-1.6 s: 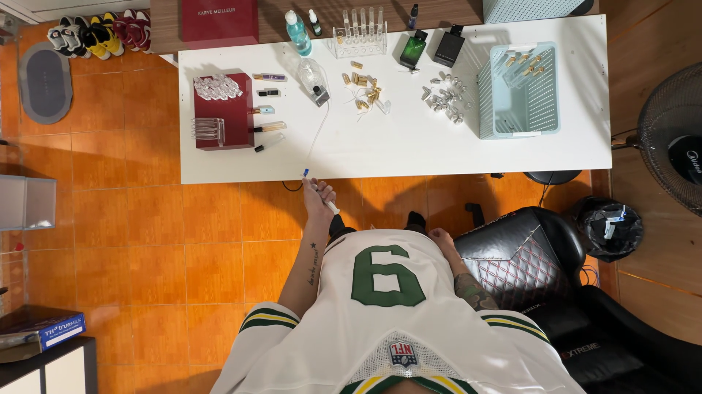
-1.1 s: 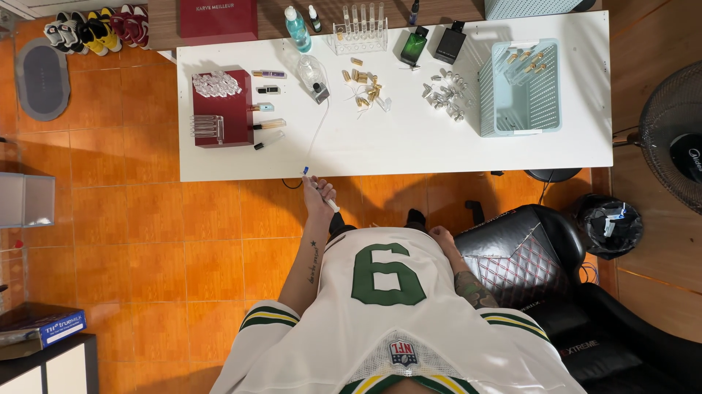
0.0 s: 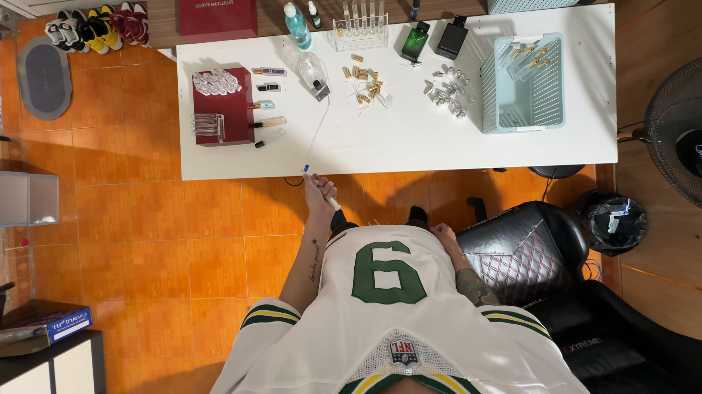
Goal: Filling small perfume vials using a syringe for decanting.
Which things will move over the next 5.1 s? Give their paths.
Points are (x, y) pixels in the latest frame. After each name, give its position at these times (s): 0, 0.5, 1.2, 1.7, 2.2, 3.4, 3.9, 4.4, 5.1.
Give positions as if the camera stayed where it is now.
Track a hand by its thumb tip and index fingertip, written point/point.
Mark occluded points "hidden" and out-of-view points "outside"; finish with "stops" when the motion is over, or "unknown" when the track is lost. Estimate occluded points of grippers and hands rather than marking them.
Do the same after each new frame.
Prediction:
white plastic syringe: (325, 194) (325, 194) (326, 194) (326, 193) (326, 193) (326, 191) (330, 185) (344, 179) (350, 182)
left hand: (304, 177)/(315, 178) (304, 176)/(315, 177) (305, 176)/(316, 177) (306, 175)/(317, 176) (305, 175)/(317, 176) (305, 172)/(316, 174) (306, 166)/(319, 167) (315, 154)/(330, 154) (323, 157)/(337, 157)
right hand: (429, 227)/(433, 229) (429, 227)/(431, 230) (428, 223)/(431, 229) (427, 225)/(431, 226) (428, 227)/(433, 227) (429, 225)/(434, 226) (414, 212)/(416, 221) (351, 194)/(361, 208) (357, 196)/(367, 209)

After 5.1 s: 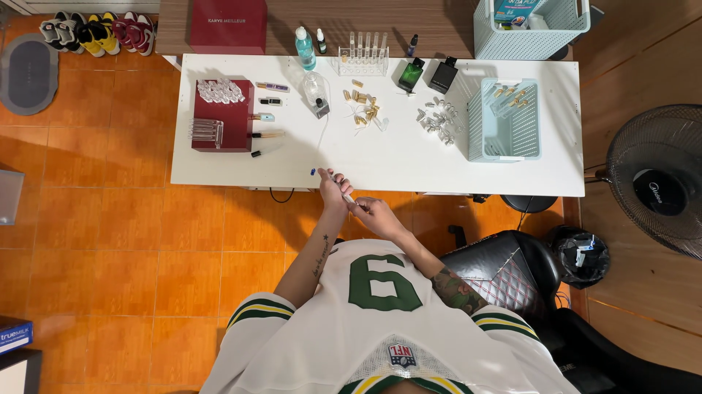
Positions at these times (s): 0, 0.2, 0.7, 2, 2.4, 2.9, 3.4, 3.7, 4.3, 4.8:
white plastic syringe: (343, 194) (343, 193) (343, 193) (343, 192) (343, 190) (346, 180) (366, 161) (373, 135) (389, 98) (398, 105)
clear tube with blue connector: (314, 171) (314, 171) (313, 171) (313, 171) (314, 170) (318, 159) (323, 163) (328, 140) (350, 131) (357, 135)
left hand: (318, 169)/(332, 170) (317, 170)/(331, 171) (316, 170)/(330, 171) (316, 169)/(331, 170) (316, 166)/(330, 168) (321, 150)/(333, 154) (330, 142)/(349, 140) (340, 144)/(341, 140) (352, 136)/(358, 141) (361, 137)/(362, 149)
right hand: (351, 206)/(360, 219) (352, 206)/(360, 219) (352, 206)/(360, 219) (352, 205)/(360, 218) (351, 202)/(362, 215) (352, 193)/(366, 204) (348, 161)/(350, 148) (367, 133)/(368, 127) (372, 100)/(369, 94) (380, 94)/(372, 85)

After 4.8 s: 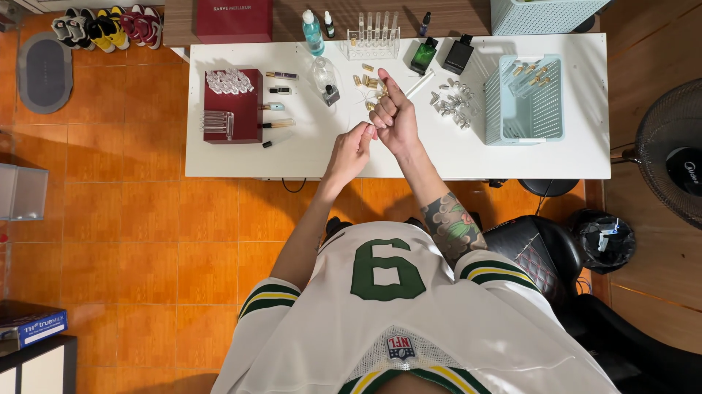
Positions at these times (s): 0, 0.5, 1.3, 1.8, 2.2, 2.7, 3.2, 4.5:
white plastic syringe: (408, 94) (372, 137) (361, 136) (381, 141) (467, 189) (489, 202) (463, 163) (374, 77)
clear tube with blue connector: (365, 128) (342, 139) (340, 136) (330, 135) (356, 152) (381, 137) (377, 147) (377, 147)
left hand: (370, 129)/(371, 140) (325, 107)/(338, 112) (335, 134)/(346, 129) (331, 146)/(335, 129) (357, 157)/(365, 155) (387, 154)/(389, 138) (319, 279)/(314, 275) (281, 265)/(285, 265)
right hand: (389, 83)/(380, 73) (351, 149)/(349, 127) (342, 138)/(344, 148) (363, 144)/(364, 145) (453, 181)/(452, 186) (485, 194)/(480, 188) (465, 151)/(453, 163) (391, 57)/(378, 86)

